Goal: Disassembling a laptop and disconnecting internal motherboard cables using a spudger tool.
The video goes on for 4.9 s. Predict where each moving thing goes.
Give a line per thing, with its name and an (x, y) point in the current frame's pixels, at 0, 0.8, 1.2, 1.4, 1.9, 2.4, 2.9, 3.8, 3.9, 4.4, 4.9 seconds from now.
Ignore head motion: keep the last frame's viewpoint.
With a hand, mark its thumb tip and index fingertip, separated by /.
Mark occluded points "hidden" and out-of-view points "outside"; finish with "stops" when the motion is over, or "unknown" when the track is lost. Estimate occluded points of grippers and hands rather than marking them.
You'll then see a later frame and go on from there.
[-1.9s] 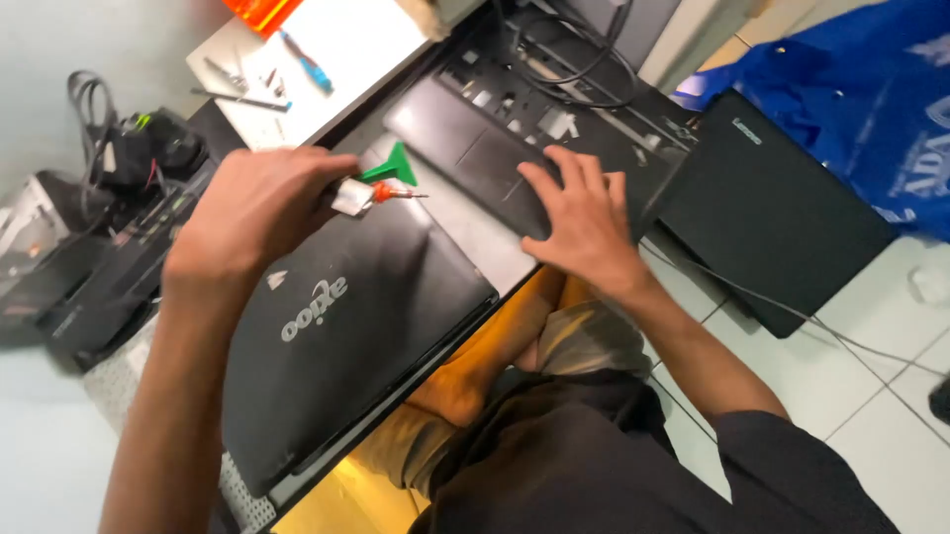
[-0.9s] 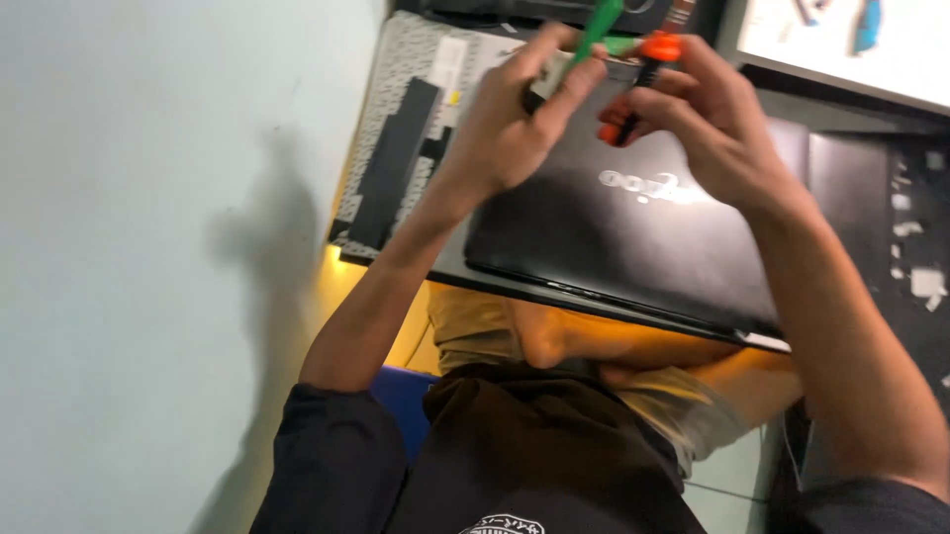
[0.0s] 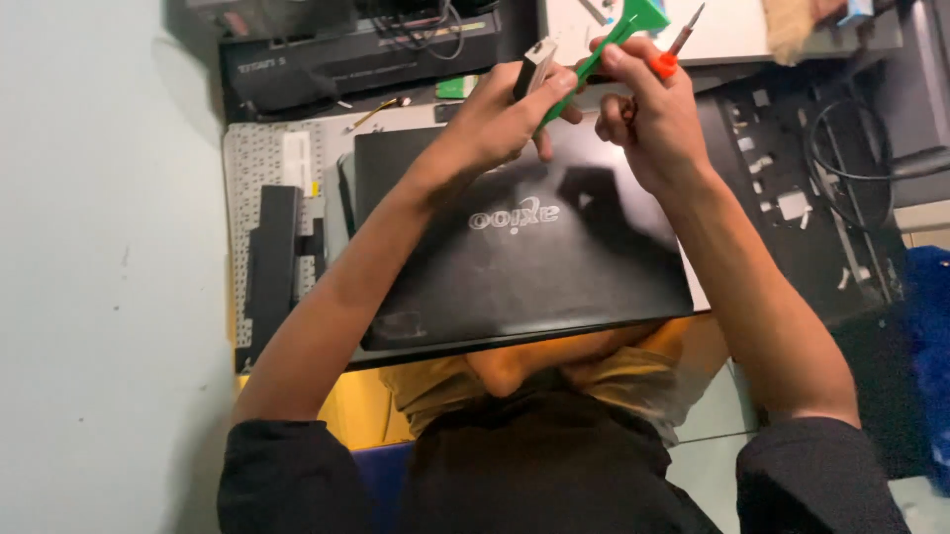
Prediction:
orange-handled screwdriver: (663, 65) (694, 152) (854, 197) (851, 191) (746, 286) (646, 300) (649, 259) hidden hidden hidden (713, 84)
green plastic pry tool: (606, 52) (707, 42) stops
copper heatsink with silver fins: (534, 70) (609, 100) (770, 144) (786, 164) (770, 156) stops
black Axioo laptop: (520, 230) (520, 230) (520, 230) (520, 230) (518, 230) (511, 225) (509, 209) (520, 222) (522, 221) (523, 215) (516, 210)
left hand: (574, 70)/(572, 111) outside/(658, 18) (635, 218)/(622, 136) (439, 265)/(430, 222) (431, 354)/(344, 270) (432, 326)/(400, 293) (449, 312)/(425, 278) (530, 310)/(515, 253) (530, 309)/(516, 252) (526, 309)/(511, 253) (680, 364)/(696, 313)
right hand: (606, 54)/(603, 62) (626, 152)/(619, 136) (786, 174)/(778, 186) (807, 182)/(799, 195) (675, 314)/(699, 235) (628, 319)/(629, 251) (645, 283)/(641, 231) unknown

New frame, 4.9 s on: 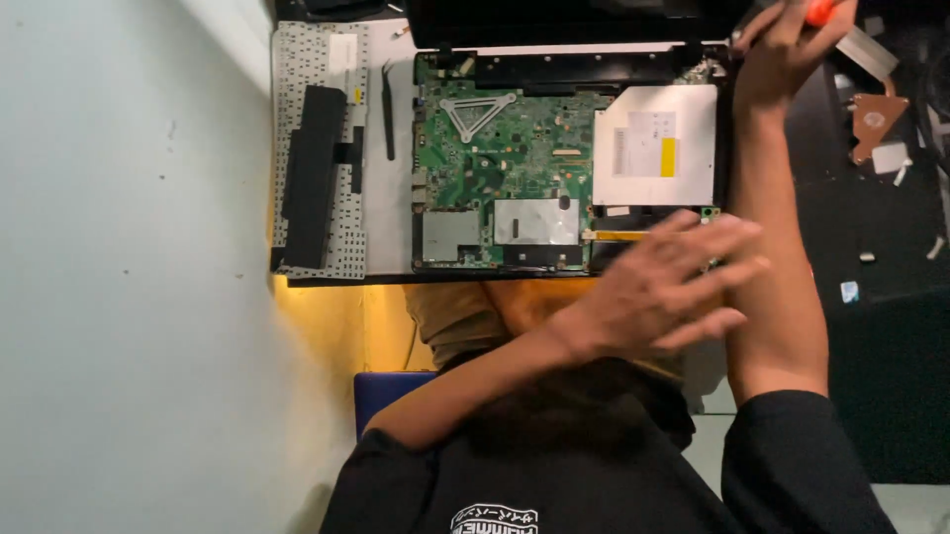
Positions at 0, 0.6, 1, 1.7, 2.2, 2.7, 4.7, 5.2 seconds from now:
orange-handled screwdriver: (818, 12) (800, 23) (788, 30) (797, 16) (802, 12) (657, 87) hidden hidden
left hand: (728, 315)/(756, 260) (795, 435)/(838, 413) (820, 457)/(837, 404) (726, 195)/(770, 160) (593, 90)/(611, 80) (585, 45)/(585, 54) (569, 48)/(568, 58) (567, 50)/(564, 60)
right hand: outside outside/(754, 32) outside/(774, 7) outside/(760, 23) outside/(765, 12) (659, 86)/(652, 77) unknown

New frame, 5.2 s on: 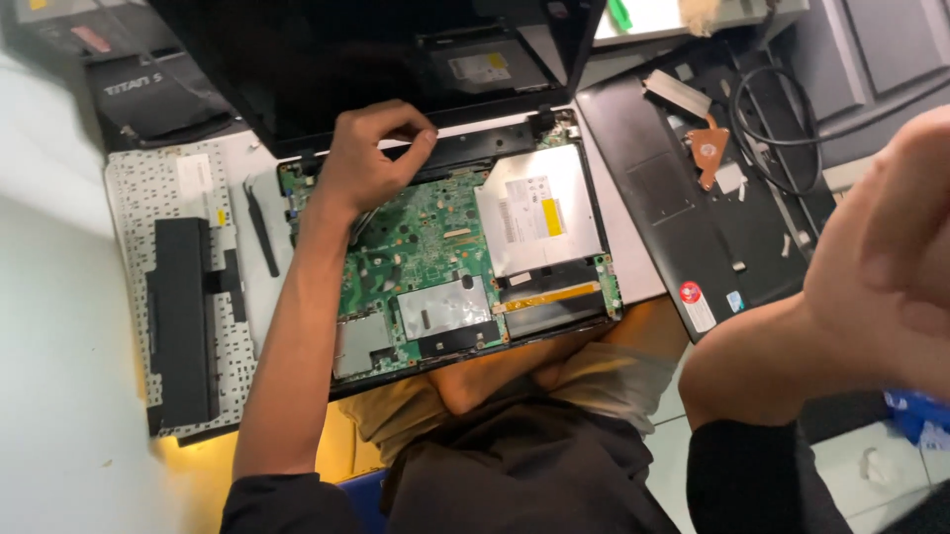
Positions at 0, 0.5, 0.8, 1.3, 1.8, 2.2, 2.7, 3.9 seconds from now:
orange-handled screwdriver: hidden hidden (506, 134) (524, 109) (548, 96) (605, 127) (666, 159) (528, 103)
black laptop palm rest cover: (705, 185) (705, 185) (705, 185) (705, 185) (705, 185) (705, 185) (739, 200) (733, 178)
left hand: (434, 131)/(434, 140) (441, 130)/(444, 139) (449, 132)/(450, 138) (452, 132)/(452, 137) (449, 130)/(449, 137) (448, 128)/(445, 136) (450, 133)/(455, 137) (446, 132)/(443, 140)

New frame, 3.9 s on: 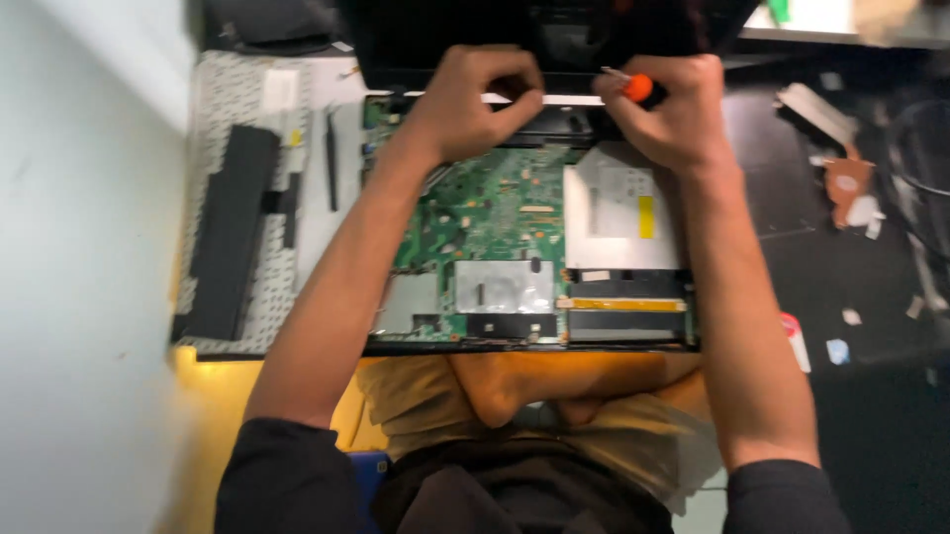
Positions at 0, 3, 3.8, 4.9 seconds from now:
orange-handled screwdriver: (635, 88) (638, 89) hidden (723, 187)
black curved tweezers: (331, 160) (331, 160) (322, 141) (724, 62)
left hand: (541, 94)/(535, 104) (432, 70)/(377, 104) (329, 131)/(312, 145) (690, 98)/(697, 61)
right hand: (609, 71)/(637, 112) (637, 103)/(632, 103) (703, 118)/(720, 121) (710, 69)/(711, 60)

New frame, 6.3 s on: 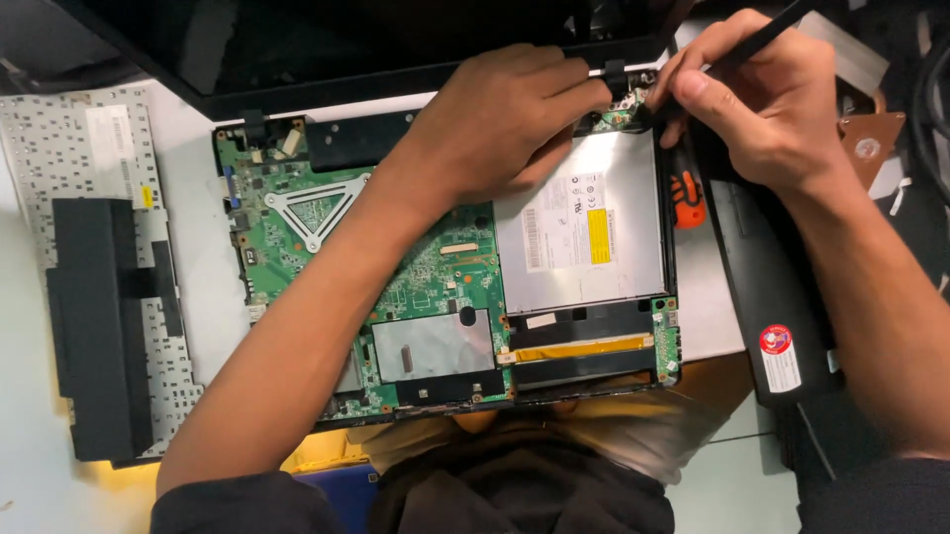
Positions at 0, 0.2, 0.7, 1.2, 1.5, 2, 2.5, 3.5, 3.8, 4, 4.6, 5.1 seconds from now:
black curved tweezers: (735, 56) (710, 83) (710, 81) (697, 90) (700, 93) (700, 92) (695, 105) (698, 92) (699, 96) (704, 83) (695, 91) (694, 77)
left hand: (571, 133)/(593, 109) (583, 134)/(599, 100) (584, 134)/(604, 103) (590, 139)/(597, 109) (595, 147)/(595, 111) (595, 136)/(594, 102) (600, 137)/(595, 108) (574, 131)/(604, 106) (574, 131)/(605, 102) (569, 132)/(603, 104) (579, 132)/(606, 102) (577, 135)/(602, 104)
right hand: (676, 80)/(683, 80) (639, 115)/(646, 91) (623, 128)/(635, 99) (626, 124)/(638, 99) (627, 127)/(640, 103) (622, 124)/(635, 104) (621, 130)/(638, 105) (618, 122)/(638, 109) (620, 121)/(637, 112) (620, 114)/(639, 105) (617, 123)/(633, 102) (615, 109)/(637, 100)

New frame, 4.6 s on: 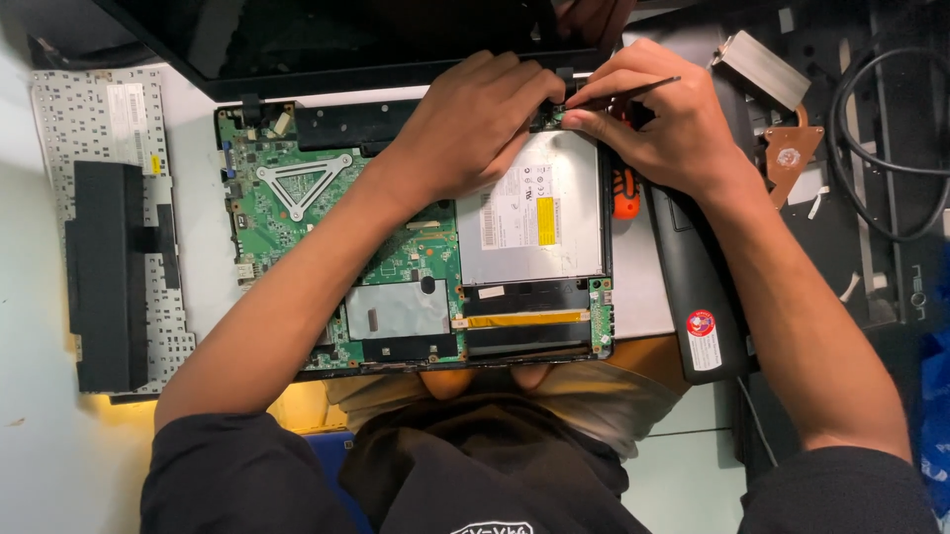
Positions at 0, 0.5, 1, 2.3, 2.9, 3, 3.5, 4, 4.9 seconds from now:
black curved tweezers: (623, 95) (622, 83) (623, 105) (653, 67) (659, 72) (657, 76) (653, 86) stops
left hand: (529, 126)/(550, 100) (528, 128)/(547, 102) (537, 129)/(550, 101) (528, 128)/(560, 85) (550, 125)/(545, 102) (551, 121)/(547, 102) stops
right hand: (560, 120)/(573, 102) (559, 107)/(577, 100) (558, 115)/(581, 110) (584, 88)/(595, 94) (592, 98)/(601, 93) (589, 105)/(599, 95) (583, 104)/(596, 98) (583, 113)/(595, 100) (581, 104)/(599, 107)

